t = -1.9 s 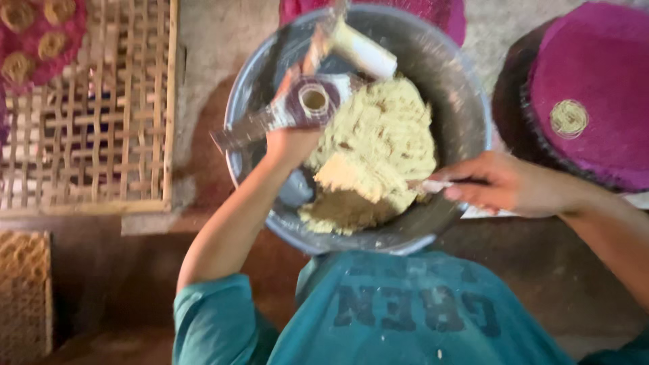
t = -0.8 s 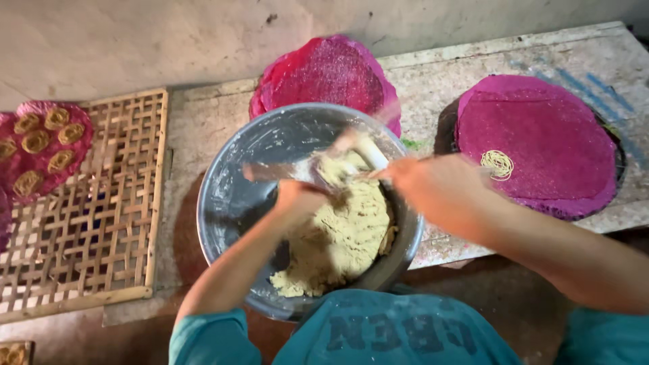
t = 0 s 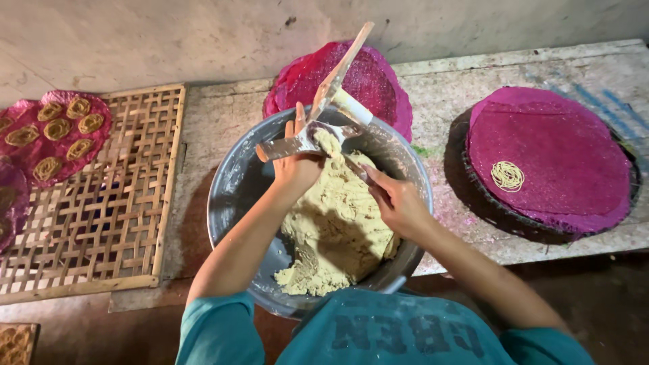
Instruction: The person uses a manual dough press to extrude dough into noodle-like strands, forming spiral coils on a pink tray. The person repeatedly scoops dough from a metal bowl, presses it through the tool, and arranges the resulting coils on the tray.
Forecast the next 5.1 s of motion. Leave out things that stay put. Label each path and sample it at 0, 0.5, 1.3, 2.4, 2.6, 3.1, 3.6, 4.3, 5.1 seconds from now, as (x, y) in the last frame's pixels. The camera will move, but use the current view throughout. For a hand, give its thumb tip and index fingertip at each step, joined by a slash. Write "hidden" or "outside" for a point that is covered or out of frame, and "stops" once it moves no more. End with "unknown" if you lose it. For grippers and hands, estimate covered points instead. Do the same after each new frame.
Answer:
wooden dough press: (319, 137) (331, 191) (300, 162) (529, 197) (582, 166) (601, 128) (534, 145) (499, 139) (502, 125)
narrow dough spatula: (357, 169) (361, 196) (343, 172) (267, 246) stops
round tray lined with pink mesh: (550, 160) (550, 160) (550, 160) (550, 160) (550, 160) (505, 152) (509, 146) (519, 130) (519, 130)
left hand: (328, 146)/(296, 99) (338, 197)/(341, 179) (311, 176)/(284, 128) (517, 211)/(518, 189) (572, 184)/(577, 153) (462, 121)/(449, 120) (450, 146)/(418, 136) (445, 100)/(458, 98) (445, 90)/(460, 89)
right hand: (370, 189)/(363, 166) (377, 197)/(361, 188) (359, 190)/(351, 171) (597, 205)/(641, 173) outside outside/(581, 162) (595, 155)/(538, 167) (532, 156)/(525, 189) (532, 140)/(532, 163)

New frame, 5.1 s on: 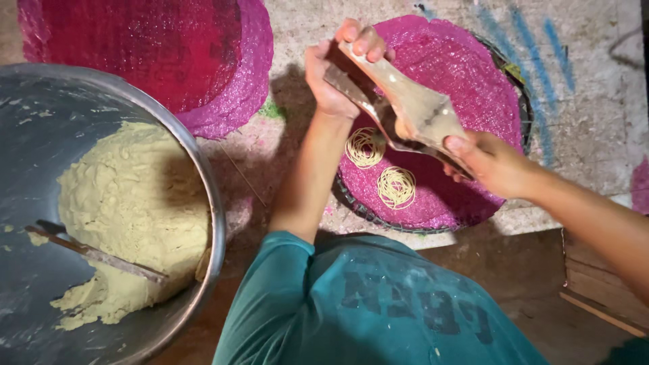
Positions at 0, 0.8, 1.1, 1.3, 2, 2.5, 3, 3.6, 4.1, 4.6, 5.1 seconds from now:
wooden dough press: (411, 117) (401, 127) (441, 115) (428, 116) (417, 77) (418, 67) (397, 87) (465, 79) (528, 141) (529, 137) (461, 85)
left hand: (322, 44)/(347, 46) (348, 145)/(337, 113) (363, 155)/(372, 124) (350, 66)/(381, 27) (325, 2)/(353, 15) outside/(353, 7) (299, 26)/(344, 22) (362, 125)/(381, 96) (361, 124)/(356, 119) (366, 92)/(364, 90) outside/(411, 7)
right hand: (451, 140)/(446, 166) (440, 156)/(425, 170) (487, 147)/(450, 158) (485, 144)/(449, 175) (456, 92)/(455, 131) (457, 82)/(458, 124) (436, 105)/(433, 134) (496, 118)/(457, 129) (548, 187)/(494, 151) (548, 181)/(490, 161) (499, 99)/(473, 137)

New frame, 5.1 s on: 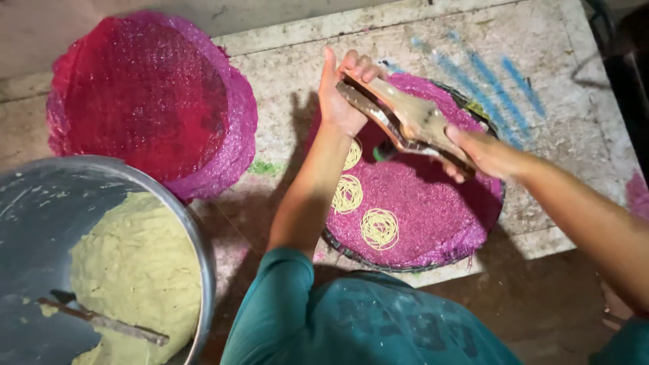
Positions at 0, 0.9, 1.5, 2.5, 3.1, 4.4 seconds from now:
wooden dough press: (411, 120) (388, 93) (388, 87) (392, 118) outside outside
narrow dough spatula: (105, 322) (105, 322) (105, 322) (105, 322) hidden (42, 351)
left hand: (322, 44)/(348, 65) (298, 31)/(323, 50) (304, 48)/(348, 35) (383, 150)/(393, 130) outside outside
right hand: (451, 127)/(440, 163) (423, 101)/(433, 132) (425, 100)/(429, 116) (476, 200)/(496, 120) outside outside/(54, 350)

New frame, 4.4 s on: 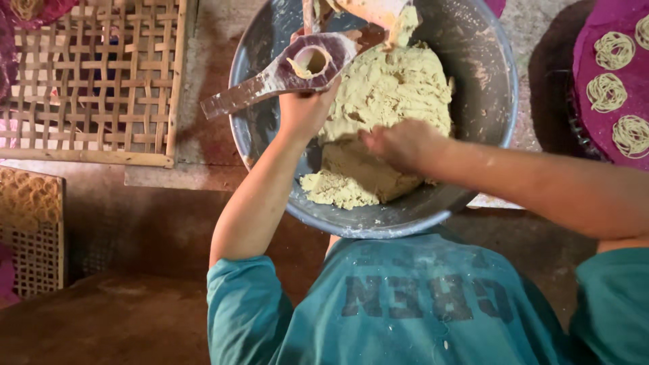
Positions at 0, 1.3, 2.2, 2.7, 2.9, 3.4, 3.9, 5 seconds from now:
wooden dough press: (312, 61) (361, 113) (344, 75) (335, 56) (291, 8) (581, 135) outside outside
narrow dough spatula: (355, 137) (444, 91) (398, 59) (374, 80) (370, 110) (341, 145) (315, 175) (315, 175)
round tray lined with pink mesh: (631, 86) (631, 86) (631, 86) (631, 86) (631, 86) (631, 86) (631, 86) (587, 91)
left hand: (338, 72)/(305, 34) (390, 139)/(380, 93) (352, 86)/(335, 42) (339, 68)/(326, 15) (307, 37)/outside (522, 168)/(527, 144) outside (531, 56)/(522, 32)
right hand: (387, 143)/(372, 136) (429, 123)/(425, 114) (441, 98)/(415, 55) (397, 100)/(394, 68) (396, 131)/(385, 109) outside outside outside

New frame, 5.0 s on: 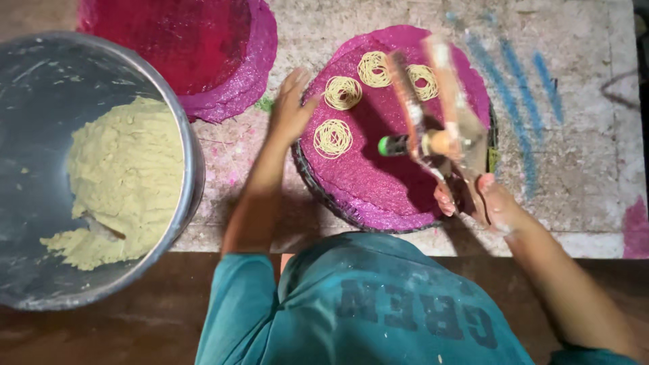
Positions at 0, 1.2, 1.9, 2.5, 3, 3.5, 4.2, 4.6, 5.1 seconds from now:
wooden dough press: (441, 140) (374, 135) (388, 133) (409, 129) (419, 111) (378, 103) (397, 86) (384, 90) (409, 91)
left hand: (320, 95)/(309, 68) (286, 71)/(310, 82) (310, 71)/(335, 83) (352, 113)/(376, 127) (348, 100)/(355, 78) (304, 38)/(327, 56) (318, 32)/(340, 45) (305, 29)/(328, 43) (330, 49)/(370, 72)
right hand: (491, 178)/(440, 186) (414, 155)/(420, 193) (430, 153)/(438, 186) (444, 156)/(441, 179) (452, 139)/(435, 161) (414, 115)/(417, 145) (437, 91)/(448, 131) (420, 96)/(424, 131) (446, 105)/(444, 131)

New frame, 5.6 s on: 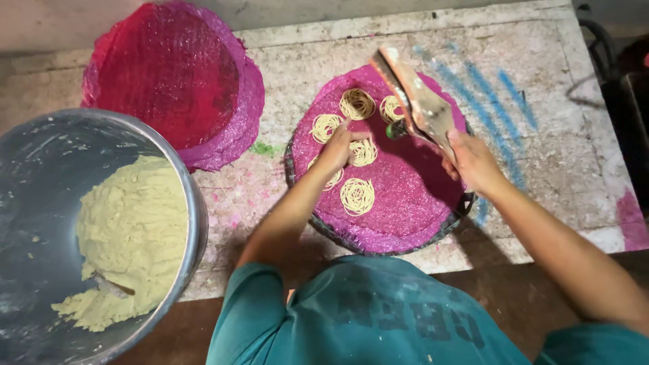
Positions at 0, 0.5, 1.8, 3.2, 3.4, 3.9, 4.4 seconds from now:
wooden dough press: (424, 109) (516, 174) outside outside outside outside outside
narrow dough spatula: (112, 285) (112, 285) (112, 285) (14, 268) (26, 255) (65, 288) (47, 253)
left hand: (350, 131)/(355, 118) (341, 142)/(345, 136) outside/(370, 354) outside outside outside outside
right hand: (452, 132)/(442, 157) (540, 209)/(496, 208) outside/(405, 331) outside/(7, 265) outside/(5, 256) (25, 310)/(29, 304) outside

